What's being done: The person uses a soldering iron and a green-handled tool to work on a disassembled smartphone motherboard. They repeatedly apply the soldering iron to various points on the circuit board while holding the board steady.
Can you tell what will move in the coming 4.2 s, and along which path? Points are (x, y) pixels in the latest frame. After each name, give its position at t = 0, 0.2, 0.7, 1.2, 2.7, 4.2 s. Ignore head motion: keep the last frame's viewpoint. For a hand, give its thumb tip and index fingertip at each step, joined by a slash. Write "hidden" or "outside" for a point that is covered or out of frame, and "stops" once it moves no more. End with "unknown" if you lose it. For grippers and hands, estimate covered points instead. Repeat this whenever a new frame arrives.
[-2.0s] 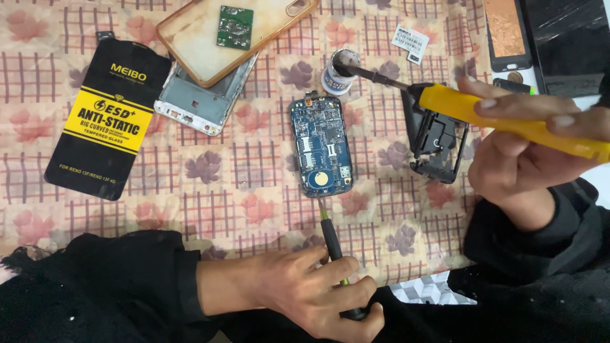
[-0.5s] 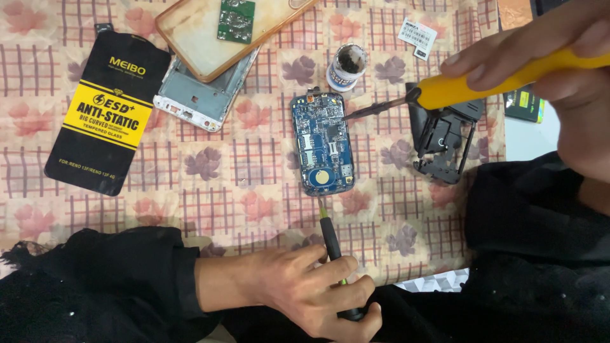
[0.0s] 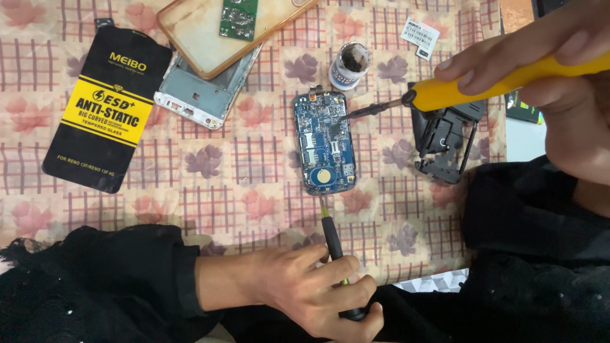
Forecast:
yellow soldering iron: (491, 84) (492, 84) (491, 93) (503, 93) (486, 91) (494, 90)
left hand: (361, 299)/(366, 301) (361, 302)/(367, 300) (362, 305)/(366, 303) (362, 305)/(366, 303) (360, 291)/(368, 300) (360, 287)/(369, 298)
right hand: (533, 59)/(518, 52) (534, 64)/(524, 51) (510, 82)/(505, 85) (498, 79)/(494, 78) (502, 94)/(491, 101) (551, 101)/(516, 99)

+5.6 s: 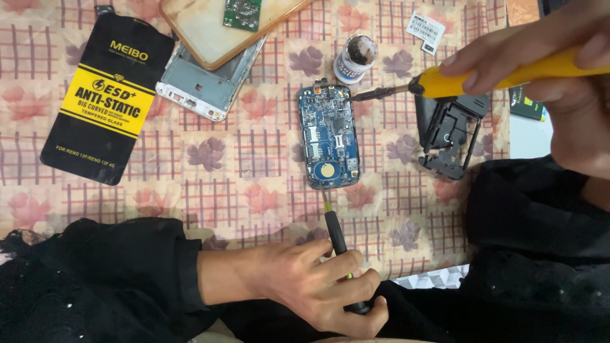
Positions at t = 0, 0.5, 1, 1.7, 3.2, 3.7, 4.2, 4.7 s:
yellow soldering iron: (496, 75) (494, 90) (495, 102) (499, 105) (493, 112) (488, 108) (486, 102) (490, 84)
left hand: (362, 283)/(374, 296) (364, 281)/(372, 297) (366, 293)/(372, 300) (368, 294)/(371, 298) (368, 292)/(373, 296) (365, 282)/(373, 294) (365, 286)/(371, 292) (364, 289)/(369, 291)
right hand: (536, 67)/(518, 54) (549, 95)/(535, 96) (510, 105)/(518, 102) (528, 103)/(537, 106) (539, 128)/(564, 111) (519, 127)/(544, 107) (509, 121)/(507, 110) (523, 80)/(511, 59)

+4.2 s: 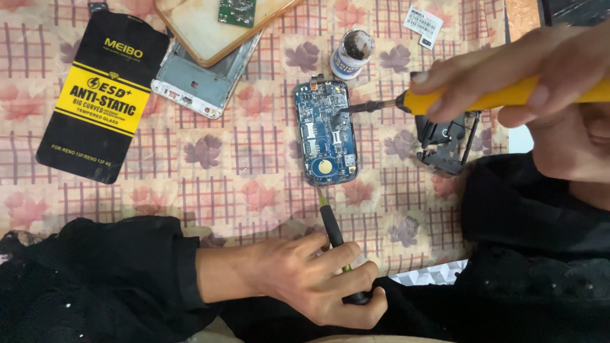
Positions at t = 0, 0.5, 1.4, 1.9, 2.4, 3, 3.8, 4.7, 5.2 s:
yellow soldering iron: (480, 97) (484, 79) (489, 46) (533, 80) (515, 127) (508, 139) (498, 141) (497, 139) (491, 132)
black and green screwdriver: (335, 234) (332, 235) (337, 238) (334, 235) (337, 237) (334, 236) (334, 236) (337, 226) (341, 222)
left hand: (363, 283)/(370, 289) (363, 286)/(368, 287) (366, 289)/(370, 292) (361, 284)/(367, 288) (362, 282)/(370, 289) (358, 291)/(372, 291) (360, 291)/(371, 293) (359, 271)/(357, 280) (364, 266)/(367, 279)
right hand: (504, 116)/(500, 104) (517, 75)/(503, 53) (471, 51)/(494, 21) (521, 126)/(515, 120) (501, 143)/(523, 117) (490, 152)/(521, 119) (485, 160)/(491, 151) (502, 150)/(501, 159) (494, 151)/(503, 154)

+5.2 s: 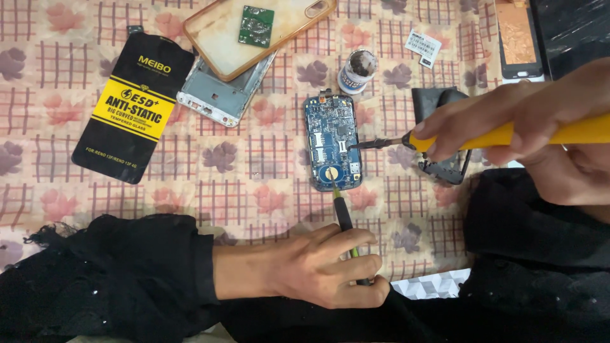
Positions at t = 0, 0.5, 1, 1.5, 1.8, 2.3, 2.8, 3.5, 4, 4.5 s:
yellow soldering iron: (484, 136) (487, 135) (489, 143) (483, 162) (484, 164) (487, 170) (493, 174) (491, 174) (486, 183) (475, 187)
black and green screwdriver: (346, 225) (346, 225) (346, 224) (345, 224) (345, 224) (344, 227) (347, 234) (353, 250) (338, 233) (340, 234)
left hand: (369, 267)/(371, 280) (368, 267)/(370, 276) (372, 267)/(370, 274) (372, 265)/(372, 274) (371, 269)/(371, 275) (366, 272)/(373, 277) (366, 285)/(377, 288) (374, 298)/(387, 311) (360, 279)/(381, 291) (366, 291)/(378, 288)
right hand: (490, 155)/(495, 154) (493, 176)/(492, 175) (509, 170)/(508, 155) (509, 188)/(510, 175) (526, 190)/(499, 176) (508, 186)/(508, 158) (526, 196)/(518, 179) (509, 201)/(506, 180) (465, 197)/(482, 175) (461, 209)/(473, 184)

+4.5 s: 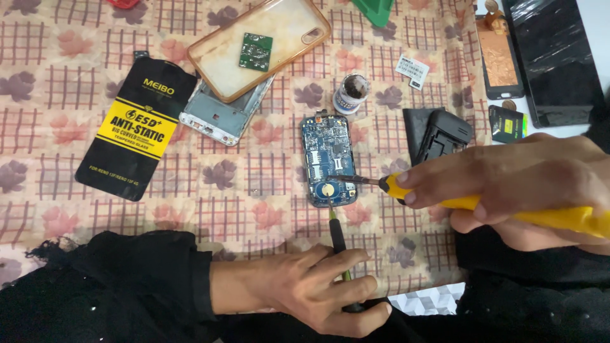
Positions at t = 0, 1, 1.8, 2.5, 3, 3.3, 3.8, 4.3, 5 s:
yellow soldering iron: (469, 202) (468, 210) (468, 201) (463, 204) (462, 200) (459, 212) (459, 213) (459, 195) (526, 120)
right hand: (456, 224)/(466, 200) (460, 228)/(489, 225) (477, 228)/(487, 218) (467, 230)/(481, 218) (474, 229)/(485, 216) (467, 236)/(470, 223) (472, 228)/(481, 216) (486, 220)/(469, 202) (532, 158)/(544, 138)

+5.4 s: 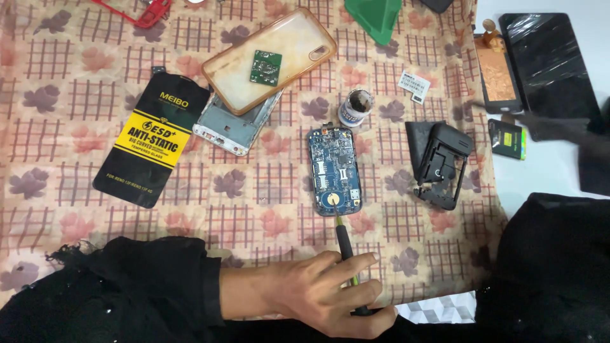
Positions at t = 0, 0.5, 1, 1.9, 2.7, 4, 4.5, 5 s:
yellow soldering iron: (577, 135) (509, 104) (487, 106) (463, 131) (456, 138) (446, 144) (445, 146) (451, 153)
right hand: (529, 149)/(535, 128) (540, 125)/(546, 105) (493, 116)/(502, 91) (455, 152)/(464, 121) (442, 160)/(460, 125) (433, 163)/(460, 132) (434, 157)/(447, 138) (429, 164)/(452, 142)

